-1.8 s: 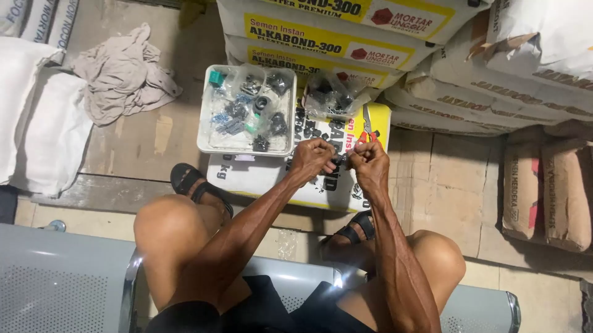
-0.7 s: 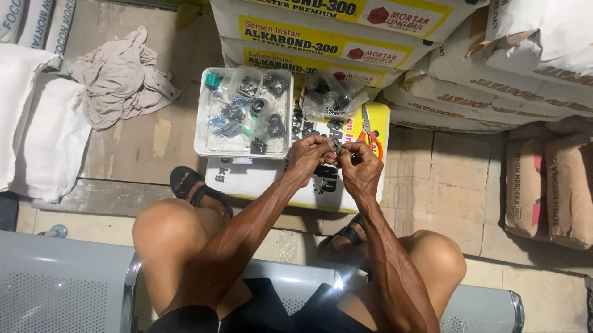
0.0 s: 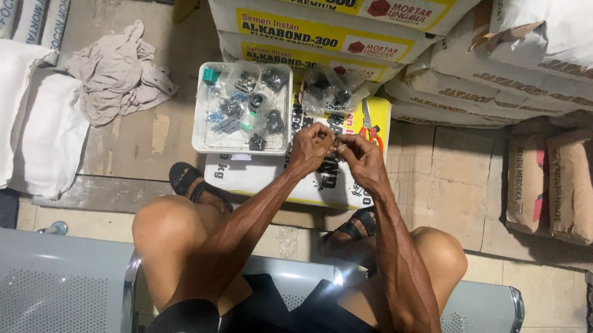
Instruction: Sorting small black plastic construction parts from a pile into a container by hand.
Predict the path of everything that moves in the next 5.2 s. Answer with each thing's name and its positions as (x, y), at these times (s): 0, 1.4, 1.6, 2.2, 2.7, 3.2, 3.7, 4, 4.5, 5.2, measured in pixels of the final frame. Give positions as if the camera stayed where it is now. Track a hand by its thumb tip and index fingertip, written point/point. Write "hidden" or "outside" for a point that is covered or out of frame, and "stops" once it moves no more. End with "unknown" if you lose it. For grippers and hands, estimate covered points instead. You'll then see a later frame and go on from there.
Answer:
small black plastic clip: hidden hidden hidden (330, 165) (331, 161) (332, 146) hidden hidden hidden hidden
left hand: (330, 137)/(334, 135) (316, 170)/(316, 172) (317, 170)/(318, 171) (324, 155)/(326, 153) (326, 160)/(331, 160) (322, 142)/(324, 141) (303, 118)/(303, 120) (313, 145)/(313, 147) (318, 173)/(325, 172) (327, 165)/(329, 160)
right hand: (338, 148)/(336, 138) (362, 170)/(367, 175) (358, 173)/(359, 176) (339, 165)/(336, 163) (337, 166)/(336, 166) (332, 156)/(336, 138) (318, 153)/(319, 150) (336, 151)/(336, 148) (339, 160)/(340, 159) (353, 157)/(350, 153)

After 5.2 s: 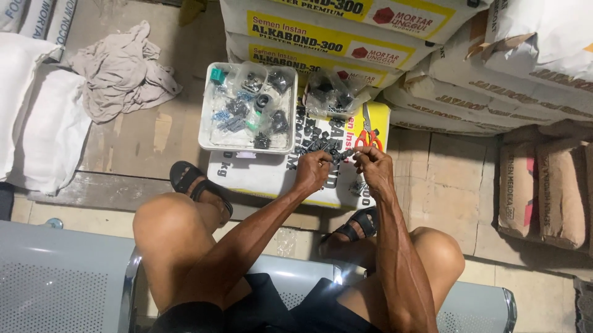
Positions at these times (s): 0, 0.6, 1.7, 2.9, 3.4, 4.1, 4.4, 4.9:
small black plastic clip: (334, 161) (338, 154) (343, 147) hidden hidden hidden hidden hidden
small black plastic clip: hidden hidden hidden (320, 166) (333, 168) (335, 166) (343, 154) hidden
left hand: (330, 164)/(333, 159) (330, 146)/(328, 143) (337, 148)/(342, 144) (326, 165)/(328, 164) (326, 163)/(325, 156) (329, 165)/(333, 162) (334, 157)/(342, 154) (312, 175)/(313, 175)
right hand: (356, 156)/(354, 151) (345, 155)/(343, 149) (344, 149)/(346, 143) (353, 178)/(347, 177) (342, 170)/(342, 162) (337, 167)/(338, 160) (343, 157)/(346, 151) (356, 160)/(361, 155)

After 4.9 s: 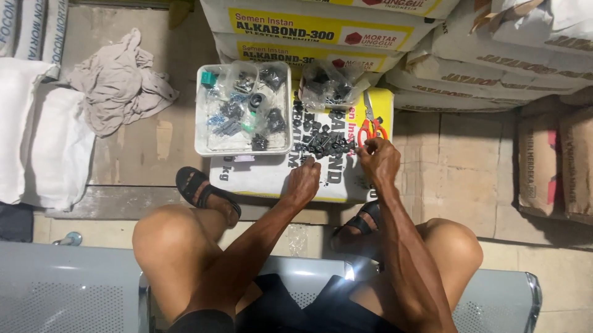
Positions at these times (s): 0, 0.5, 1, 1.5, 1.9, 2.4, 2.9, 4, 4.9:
small black plastic clip: hidden hidden (336, 169) (336, 161) (343, 159) (344, 145) hidden hidden hidden
left hand: (314, 173)/(316, 172) (327, 170)/(326, 172) (334, 165)/(337, 165) (330, 155)/(328, 151) (339, 159)/(342, 157) (330, 147)/(332, 138) (325, 176)/(326, 176) (335, 165)/(336, 167) (324, 147)/(323, 140)
right hand: (360, 153)/(365, 147) (362, 179)/(359, 176) (355, 161)/(350, 158) (345, 162)/(341, 161) (347, 156)/(343, 156) (352, 140)/(351, 139) (368, 151)/(369, 153) (362, 164)/(361, 161) (342, 157)/(339, 150)

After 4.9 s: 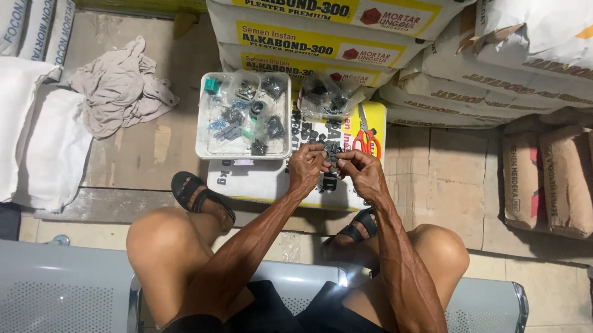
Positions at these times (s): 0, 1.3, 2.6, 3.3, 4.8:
small black plastic clip: hidden hidden hidden (325, 168) (338, 158)
left hand: (322, 154)/(321, 147) (333, 157)/(340, 155) (328, 170)/(330, 170) (327, 169)/(330, 168) (331, 158)/(336, 157)
right hand: (339, 163)/(336, 156) (342, 157)/(342, 156) (353, 185)/(348, 182) (350, 167)/(346, 162) (341, 161)/(338, 151)

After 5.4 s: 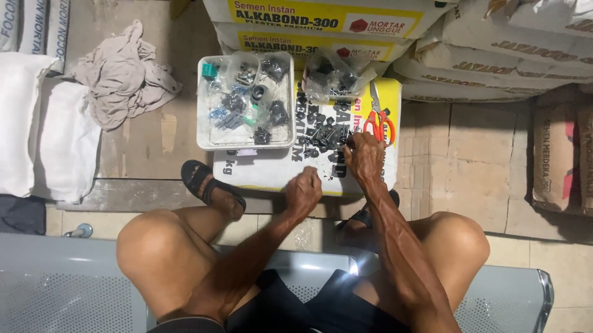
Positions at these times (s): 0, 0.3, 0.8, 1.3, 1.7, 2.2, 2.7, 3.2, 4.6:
small black plastic clip: hidden hidden hidden (341, 158) (341, 156) (342, 156) (341, 154) (345, 146) hidden
left hand: (316, 177)/(318, 174) (320, 165)/(320, 160) (334, 165)/(333, 165) (339, 153)/(340, 150) (334, 148)/(334, 144) (334, 151)/(336, 147) (334, 150)/(336, 147) (339, 146)/(343, 145) (320, 142)/(320, 144)
right hand: (345, 149)/(350, 143) (375, 164)/(374, 163) (375, 181)/(372, 179) (358, 160)/(349, 153) (352, 158)/(345, 153) (350, 156)/(344, 152) (347, 156)/(343, 152) (347, 149)/(343, 145) (378, 163)/(377, 163)

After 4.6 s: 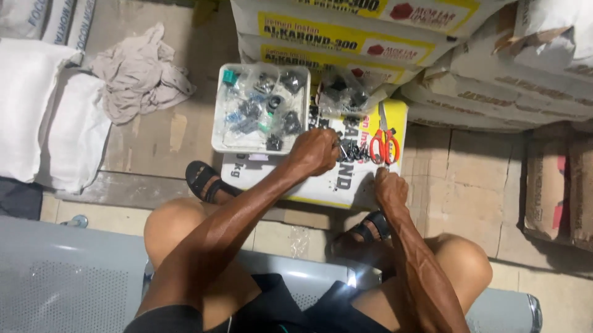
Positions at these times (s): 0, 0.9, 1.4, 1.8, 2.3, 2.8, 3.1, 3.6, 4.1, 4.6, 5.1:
small black plastic clip: hidden hidden hidden (361, 142) (361, 144) (364, 150) (365, 154) hidden hidden hidden hidden
left hand: (332, 152)/(331, 155) (326, 151)/(326, 150) (346, 140)/(345, 148) (351, 144)/(355, 152) (356, 140)/(361, 139) (343, 131)/(349, 130) (357, 158)/(360, 157) (322, 178)/(316, 178) (329, 184)/(328, 184) (333, 183)/(331, 183) (347, 151)/(349, 158)
right hand: (381, 178)/(381, 179) (332, 165)/(329, 156) (369, 144)/(368, 141) (367, 148)/(365, 141) (356, 151)/(365, 144) (381, 175)/(387, 176) (367, 160)/(367, 159) (363, 170)/(358, 173) (338, 179)/(337, 178) (370, 178)/(370, 175) (369, 155)/(367, 150)

